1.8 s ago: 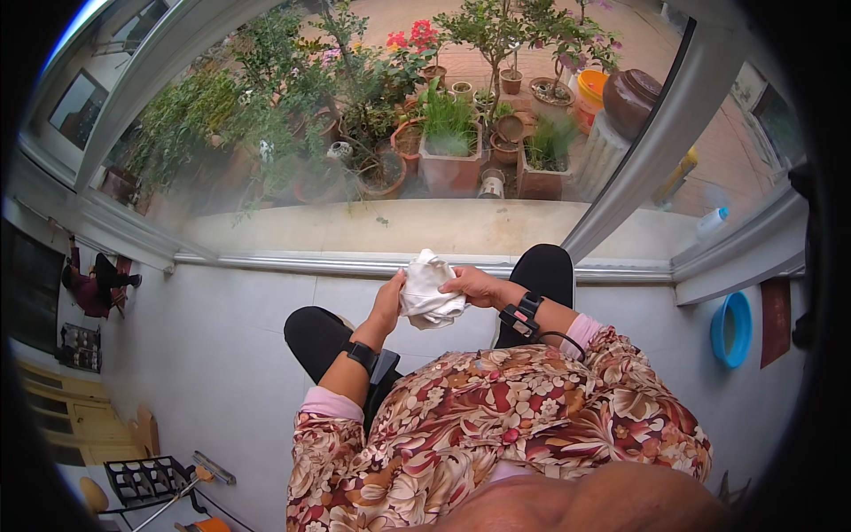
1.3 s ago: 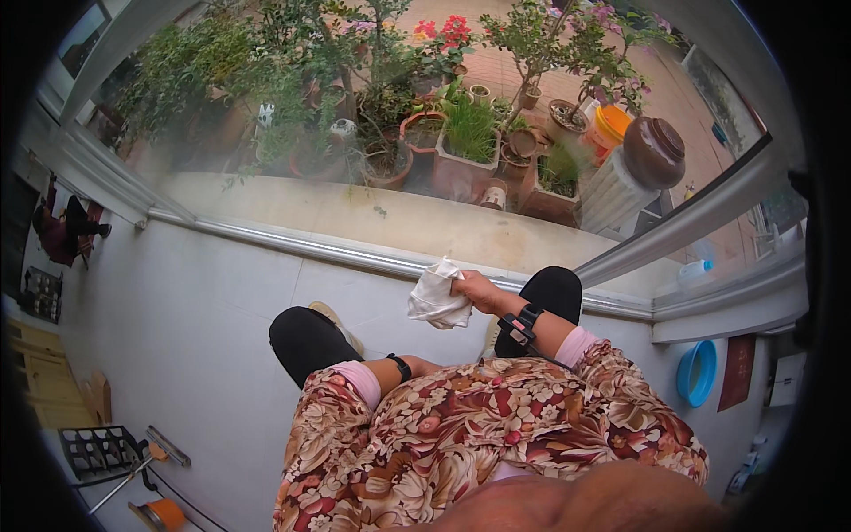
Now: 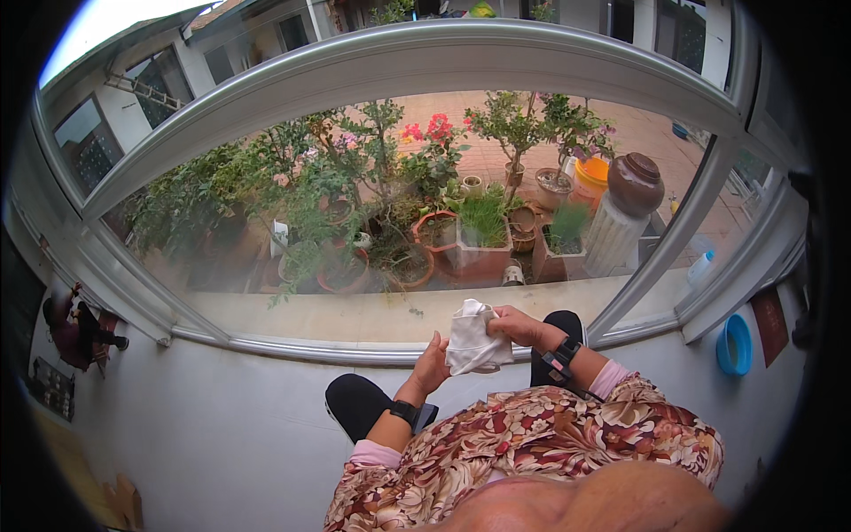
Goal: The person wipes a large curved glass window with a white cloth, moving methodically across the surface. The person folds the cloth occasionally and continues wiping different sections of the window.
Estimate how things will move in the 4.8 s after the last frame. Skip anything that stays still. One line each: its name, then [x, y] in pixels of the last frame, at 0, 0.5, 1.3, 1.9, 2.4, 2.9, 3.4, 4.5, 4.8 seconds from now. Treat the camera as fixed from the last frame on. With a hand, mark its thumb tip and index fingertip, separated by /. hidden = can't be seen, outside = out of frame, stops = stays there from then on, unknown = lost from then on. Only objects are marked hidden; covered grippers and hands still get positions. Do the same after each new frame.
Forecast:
white cloth: [475, 338] [448, 337] [723, 51] outside hidden hidden hidden hidden hidden
left hand: [443, 337]/[462, 339] [459, 346]/[447, 335] [417, 339]/[415, 336] [415, 362]/[408, 361] [401, 366]/[393, 365] [420, 366]/[413, 357] [419, 359]/[411, 356] [402, 364]/[396, 363] [408, 360]/[400, 360]
right hand: [489, 331]/[475, 329] [474, 336]/[481, 298] [695, 70]/[712, 58] [324, 12]/outside outside unknown

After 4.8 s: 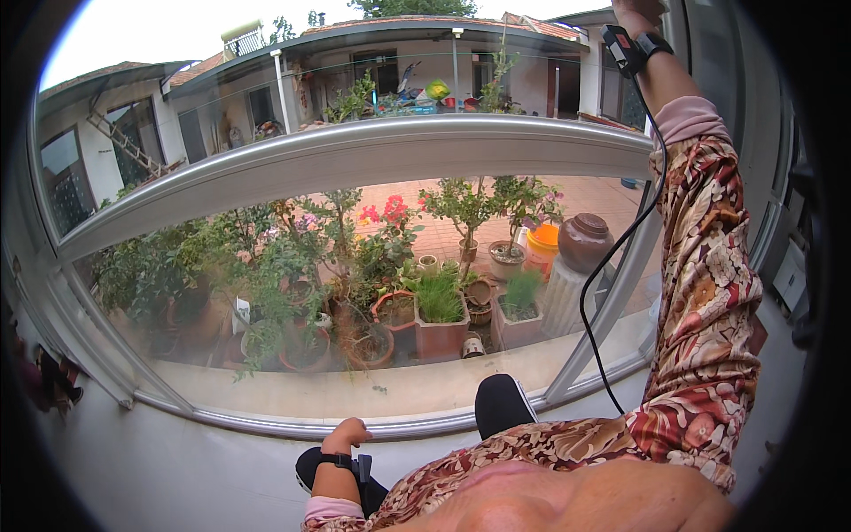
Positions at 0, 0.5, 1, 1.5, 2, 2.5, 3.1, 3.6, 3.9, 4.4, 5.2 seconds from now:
white cloth: hidden hidden [200, 42] [362, 55] [600, 69] [637, 100] [379, 57] [175, 102] hidden hidden hidden
left hand: [376, 438]/[368, 438] [388, 435]/[380, 436] [389, 429]/[381, 428] [370, 429]/[362, 431] [356, 434]/[349, 434] [366, 433]/[359, 432] [382, 436]/[373, 438] [380, 424]/[371, 427] [382, 424]/[375, 429] [384, 423]/[377, 427] [371, 432]/[363, 433]
right hand: outside outside [214, 59]/[192, 37] [380, 105]/[349, 79] [588, 94]/[598, 63] [624, 109]/[640, 90] [380, 109]/[360, 85] [190, 119]/[175, 102] outside [153, 128]/[140, 113] outside

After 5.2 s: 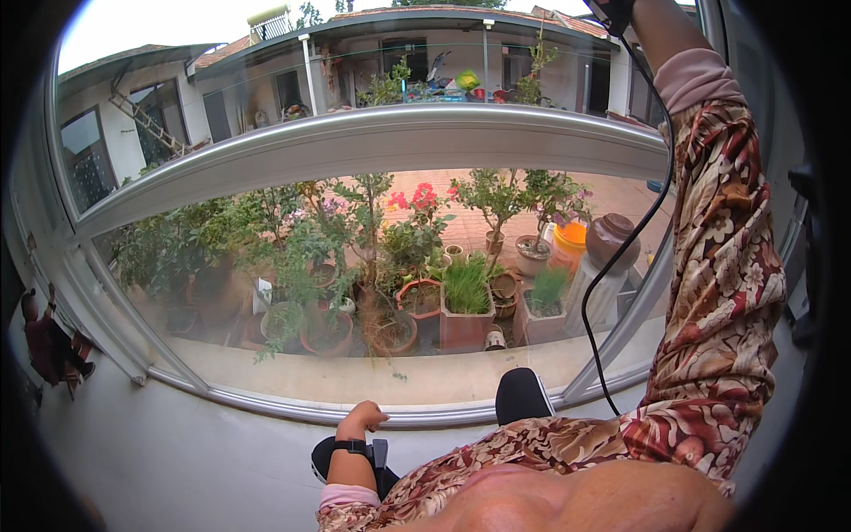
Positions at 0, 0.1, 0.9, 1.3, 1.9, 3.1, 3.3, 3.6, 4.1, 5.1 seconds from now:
left hand: [389, 419]/[381, 420] [385, 421]/[377, 423] [399, 423]/[390, 424] [408, 418]/[398, 421] [405, 418]/[395, 420] [385, 419]/[377, 422] [391, 421]/[383, 419] [406, 425]/[397, 425] [414, 429]/[404, 427] [415, 426]/[405, 428]
right hand: outside outside outside outside [187, 85]/[171, 82] outside [661, 37]/[678, 27] [640, 11]/[658, 4] outside [220, 154]/[199, 129]

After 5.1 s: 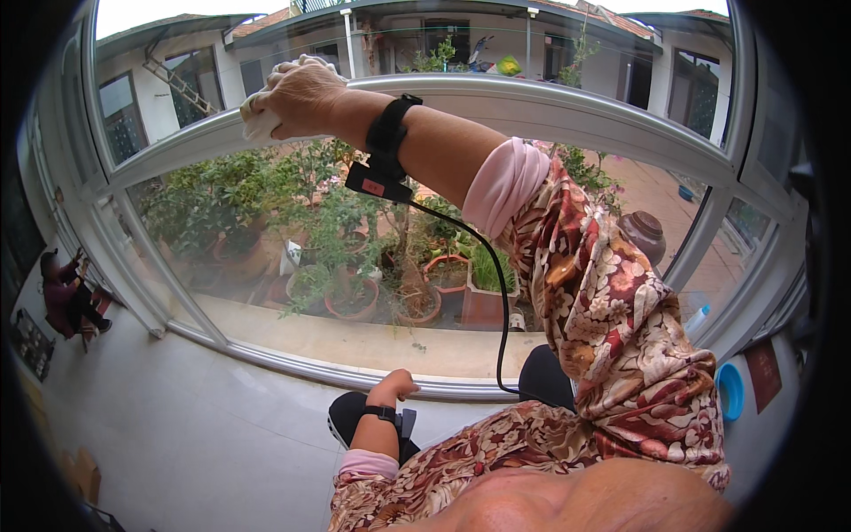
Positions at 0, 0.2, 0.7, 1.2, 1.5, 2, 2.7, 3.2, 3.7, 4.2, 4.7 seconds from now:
white cloth: [270, 109] [272, 105] [444, 106] [659, 152] [690, 156] [693, 154] [423, 99] [292, 106] [524, 116] [698, 169] [651, 222]
left hand: [419, 389]/[410, 390] [412, 391]/[404, 391] [402, 397]/[394, 398] [398, 407]/[390, 405] [406, 406]/[398, 404] [438, 400]/[432, 392] [445, 399]/[438, 393] [434, 401]/[426, 396] [422, 404]/[415, 396] stops
right hand: [278, 136]/[259, 113] [281, 138]/[266, 108] [443, 138]/[434, 99] [648, 167]/[662, 137] [677, 167]/[691, 146] [681, 161]/[693, 146] [419, 122]/[410, 85] [304, 130]/[288, 97] [523, 138]/[523, 100] [686, 173]/[699, 159] [630, 222]/[650, 209]

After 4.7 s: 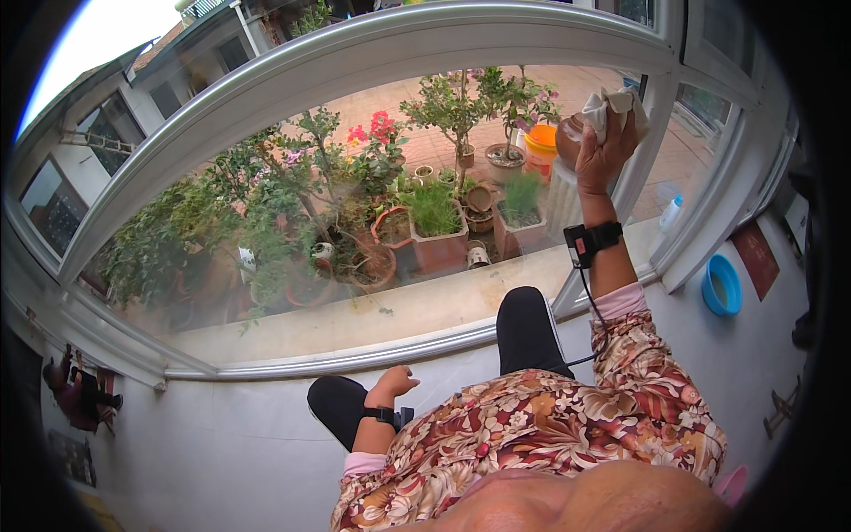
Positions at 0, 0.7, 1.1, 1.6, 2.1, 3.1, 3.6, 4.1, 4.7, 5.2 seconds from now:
white cloth: [613, 114] [406, 211] [411, 355] [423, 331] [426, 332] [390, 348] [150, 284] [260, 183] [192, 220] [131, 247]
left hand: [419, 383]/[410, 375] [427, 370]/[417, 361] [400, 344]/[408, 343] [416, 363]/[419, 359] [435, 333]/[433, 324] [385, 351]/[385, 338] [156, 282]/[143, 274] [322, 214]/[284, 178] [219, 223]/[196, 209] [148, 240]/[132, 242]
right hand: [586, 120]/[608, 100] [404, 238]/[395, 235] [409, 340]/[395, 334] [426, 307]/[414, 299] [438, 304]/[413, 321] [426, 335]/[419, 341] [427, 379]/[432, 379] [432, 394]/[436, 386] [443, 397]/[448, 390] [441, 400]/[446, 393]

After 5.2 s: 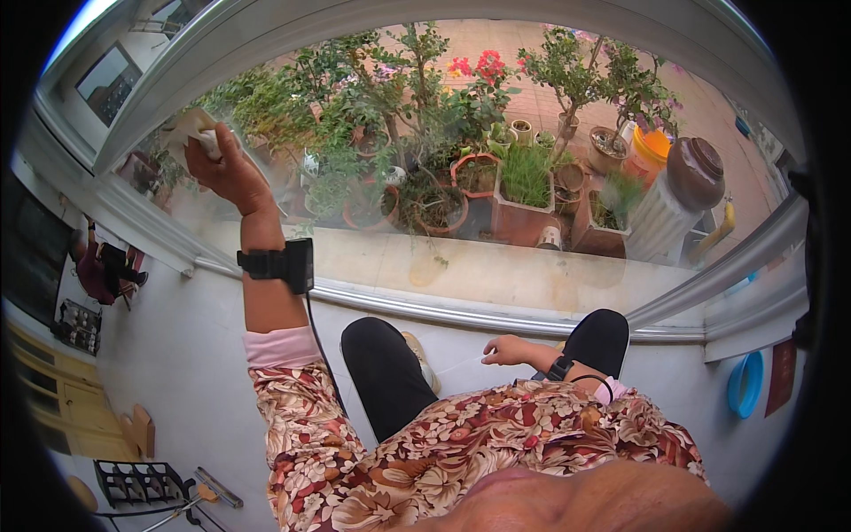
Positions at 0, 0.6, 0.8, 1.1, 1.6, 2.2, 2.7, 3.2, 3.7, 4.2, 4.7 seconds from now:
white cloth: [194, 136] [570, 144] [613, 165] [545, 163] [326, 191] [504, 200] [424, 190] [298, 220] [461, 209] [482, 214] [359, 224]
left hand: [219, 130]/[197, 129] [607, 198]/[621, 166] [645, 217]/[661, 176] [577, 206]/[582, 164] [364, 199]/[310, 189] [537, 232]/[536, 206] [454, 207]/[430, 181] [295, 213]/[281, 215] [501, 224]/[477, 195] [492, 224]/[509, 212] [359, 227]/[336, 217]

